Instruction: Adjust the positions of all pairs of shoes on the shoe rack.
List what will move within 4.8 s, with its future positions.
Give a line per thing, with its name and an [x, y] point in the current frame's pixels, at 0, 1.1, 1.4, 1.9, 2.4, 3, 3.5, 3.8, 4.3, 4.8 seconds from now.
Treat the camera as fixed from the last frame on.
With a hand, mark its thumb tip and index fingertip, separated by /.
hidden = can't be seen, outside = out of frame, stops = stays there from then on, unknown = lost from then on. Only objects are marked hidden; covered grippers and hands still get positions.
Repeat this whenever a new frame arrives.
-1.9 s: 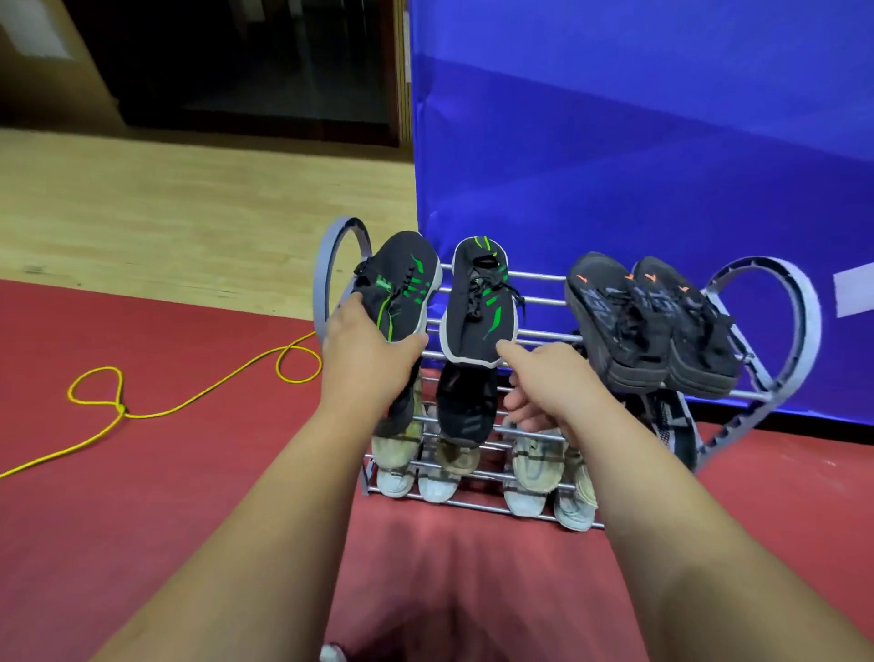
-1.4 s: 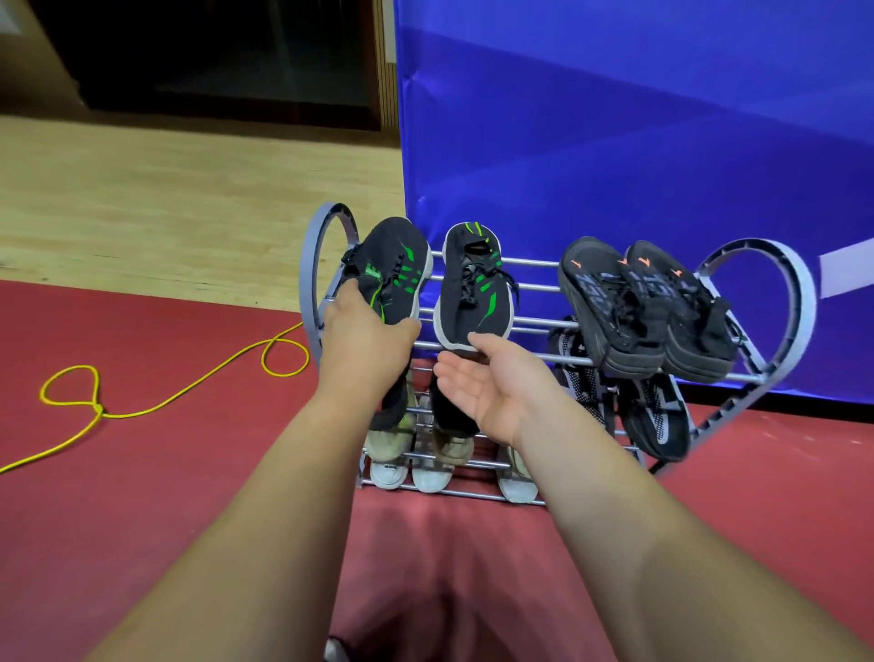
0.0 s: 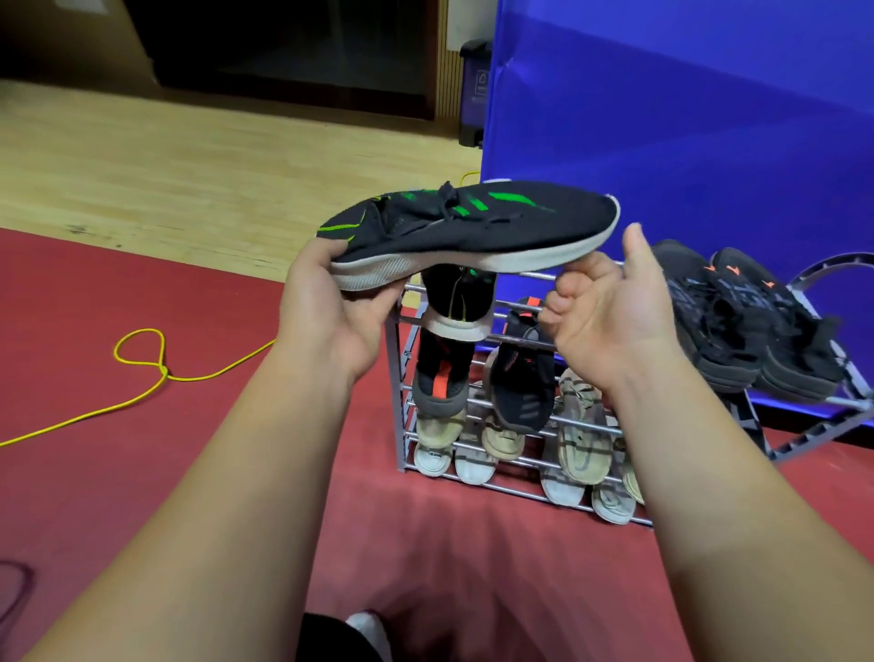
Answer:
black sneaker with green stripes: [459, 300] [540, 283] [568, 288] [567, 291] [566, 285] [555, 280] [554, 278] [553, 279] [553, 286] [553, 286]
black sneaker with green stripes: [467, 232] [489, 218] [477, 263] [483, 284] stops
left hand: [362, 250]/[377, 231] [473, 253]/[473, 247] [483, 279]/[487, 273] [503, 336]/[483, 347] [509, 345]/[460, 319] [509, 328]/[464, 298] [505, 327]/[462, 298] [503, 331]/[460, 298] [716, 348]/[677, 313] [759, 365]/[699, 313]
right hand: [620, 226]/[569, 264] [556, 325]/[537, 334] [587, 332]/[567, 346] [593, 332]/[600, 367] [530, 342]/[579, 324] [526, 334]/[567, 315] [526, 324]/[567, 308] [522, 328]/[565, 307] [820, 343]/[850, 320] [796, 389]/[815, 375]

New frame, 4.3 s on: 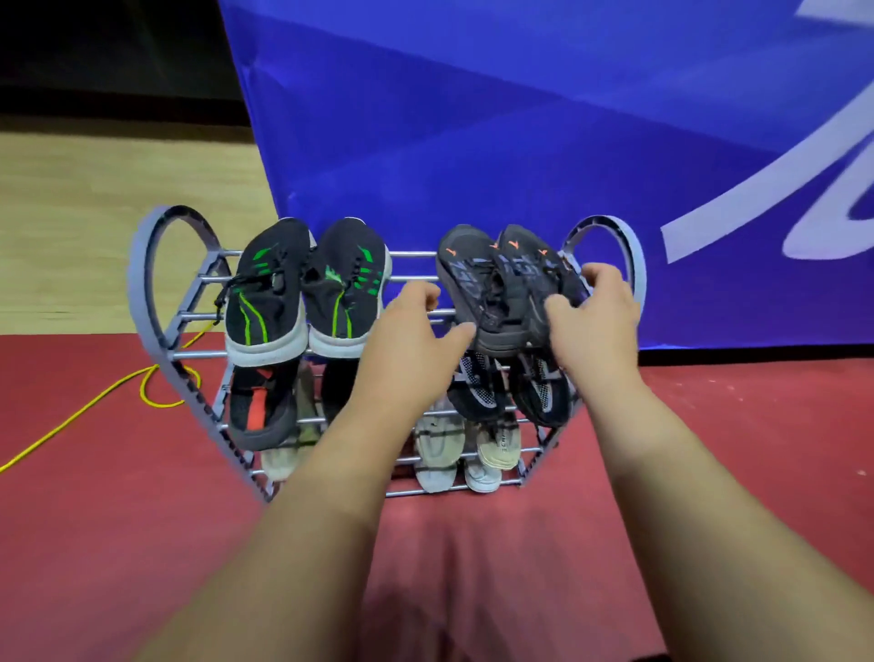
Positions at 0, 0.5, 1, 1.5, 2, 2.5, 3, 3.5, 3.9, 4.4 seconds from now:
black sneaker with white mesh pattern: [478, 388] [478, 388] [478, 388] [478, 388] [478, 388] [502, 382] [498, 376] [498, 376] [498, 376] [483, 387]
black sneaker with white mesh pattern: [541, 388] [541, 388] [541, 388] [541, 388] [541, 388] [542, 386] [566, 383] [489, 411] [450, 414] [411, 393]
left hand: [472, 322]/[441, 295] [523, 327]/[475, 290] [525, 339]/[478, 292] [521, 369]/[510, 385] [474, 400]/[460, 402] [476, 398]/[480, 402] [434, 372]/[442, 374] [407, 364]/[414, 394] [381, 414]/[386, 428] [385, 435]/[394, 433]
right hand: [557, 299]/[579, 274] [558, 340]/[571, 325] [542, 332]/[570, 323] [619, 369]/[618, 377] [568, 416]/[571, 433] [547, 414]/[532, 416] [577, 402]/[563, 398] [563, 440]/[549, 438] [518, 390]/[510, 398] [492, 396]/[488, 425]

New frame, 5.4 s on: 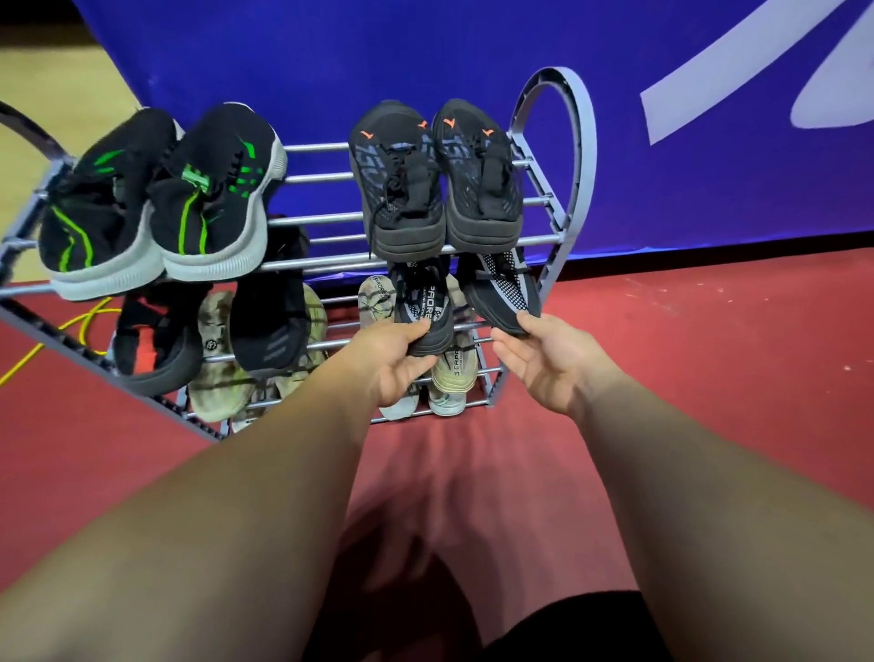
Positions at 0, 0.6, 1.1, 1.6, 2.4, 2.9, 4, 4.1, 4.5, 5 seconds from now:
black sneaker with white mesh pattern: [500, 291] [414, 319] [391, 357] [430, 342] [477, 295] [485, 295] [472, 294] [472, 294] [462, 291] [462, 291]
black sneaker with white mesh pattern: [423, 306] [412, 277] [412, 277] [412, 277] [412, 277] [424, 305] [413, 303] [413, 303] [398, 290] [398, 290]
left hand: [430, 325]/[429, 326] [317, 281]/[344, 313] [311, 362]/[317, 377] [400, 383]/[399, 391] [478, 303]/[471, 313] [417, 310]/[385, 321] [416, 320]/[389, 316] [416, 320]/[391, 317] [390, 325]/[395, 335] [143, 371]/[156, 388]
right hand: [513, 317]/[511, 316] [497, 334]/[481, 338] [481, 298]/[462, 316] [489, 264]/[468, 280] [485, 306]/[477, 316] [489, 308]/[502, 304] [470, 309]/[499, 300] [469, 311]/[496, 302] [489, 330]/[494, 318] [279, 353]/[283, 364]

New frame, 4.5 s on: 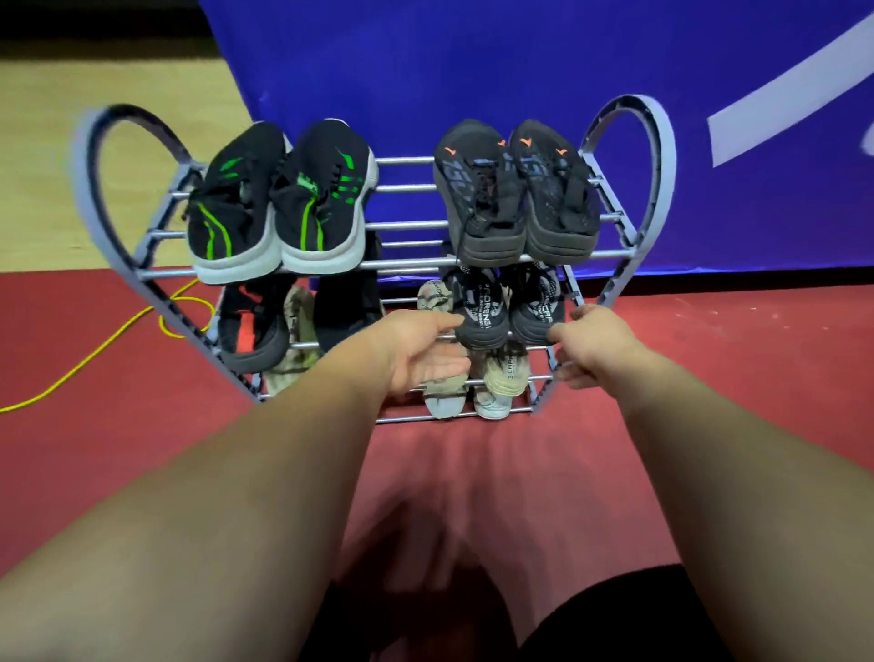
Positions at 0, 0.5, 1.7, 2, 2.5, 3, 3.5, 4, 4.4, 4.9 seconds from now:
black sneaker with red heel tab: [254, 325] [254, 325] [281, 325] [267, 326] [237, 336] [237, 336] [237, 336] [237, 336] [264, 323] [273, 326]
black sneaker with red heel tab: [347, 306] [347, 306] [350, 316] [367, 311] [375, 411] [377, 495] [343, 463] [322, 390] [353, 331] [350, 325]
left hand: [463, 325]/[467, 335] [253, 350]/[263, 366] [275, 346]/[282, 351] [247, 344]/[247, 352] [177, 388]/[200, 402] [278, 552]/[318, 534] [260, 508]/[293, 504] [312, 406]/[333, 409] [261, 355]/[268, 372] [279, 342]/[288, 357]
right hand: [553, 337]/[558, 326] [369, 342]/[373, 353] [356, 346]/[351, 350] [381, 338]/[372, 332] [502, 428]/[471, 414] [483, 362]/[473, 375] [444, 357]/[437, 362] [296, 427]/[320, 426] [367, 352]/[386, 305] [347, 344]/[368, 313]

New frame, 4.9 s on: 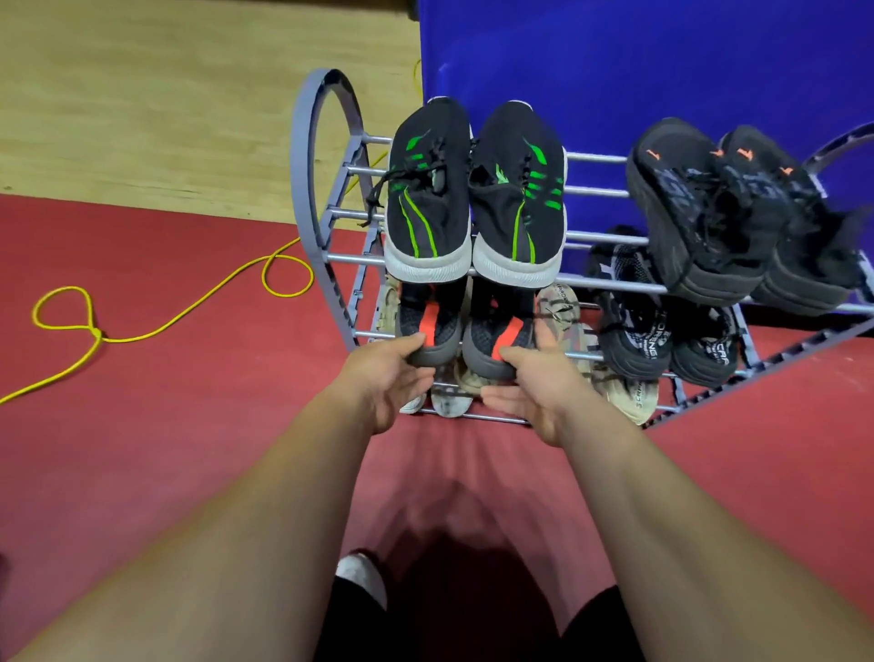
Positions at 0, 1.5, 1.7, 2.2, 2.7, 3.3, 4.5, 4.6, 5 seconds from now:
black sneaker with red heel tab: [500, 330] [499, 311] stops
beige chunky sneaker: [561, 321] [561, 321] [561, 321] [561, 321] [561, 321] [578, 352] [614, 527] [619, 524] [621, 503]
left hand: [427, 338]/[429, 352] [429, 366]/[410, 372] [511, 405]/[482, 419] [597, 523]/[581, 498] [573, 446]/[568, 446] [574, 390]/[578, 394] [511, 495]/[535, 481] [514, 488]/[536, 474] [533, 445]/[535, 442]
right hand: [498, 351]/[515, 319] [573, 397]/[572, 387] [734, 453]/[723, 413] outside [716, 489]/[717, 487] [625, 428]/[618, 429] [746, 469]/[685, 473] [746, 474]/[693, 486] [719, 479]/[677, 484]

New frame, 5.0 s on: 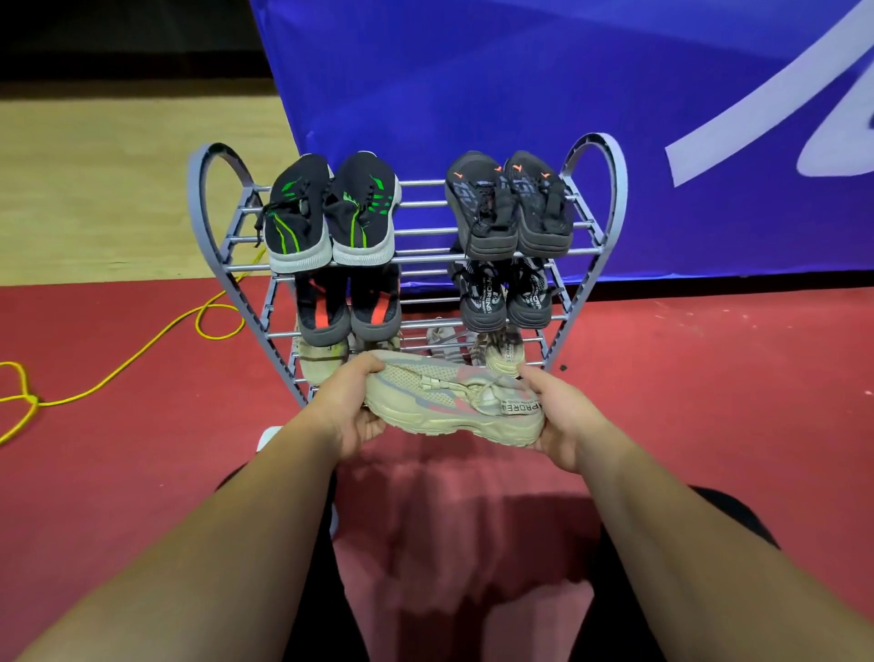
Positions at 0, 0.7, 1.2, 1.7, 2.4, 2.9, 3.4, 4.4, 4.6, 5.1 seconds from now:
beige chunky sneaker: [453, 399] [462, 409] [462, 352] [466, 347] [459, 350] [458, 348] [458, 348] [444, 356] stops
beige chunky sneaker: [503, 351] [503, 351] [503, 351] [503, 351] [506, 351] [505, 349] [504, 348] [500, 371] stops
left hand: [386, 370]/[394, 373] [428, 412]/[423, 410] [460, 386]/[465, 386] [460, 365]/[458, 354] [455, 368]/[442, 355] [453, 360]/[451, 354] [455, 360]/[452, 355] [350, 322]/[321, 282] [291, 291]/[265, 247] [281, 241]/[255, 203]
right hand: [513, 370]/[496, 385] [479, 409]/[469, 420] [469, 372]/[466, 368] [515, 347]/[532, 359] [509, 358]/[522, 353] [508, 359]/[523, 352] [507, 358]/[521, 350] [434, 312]/[466, 287] [384, 311]/[424, 255] [377, 293]/[408, 227]

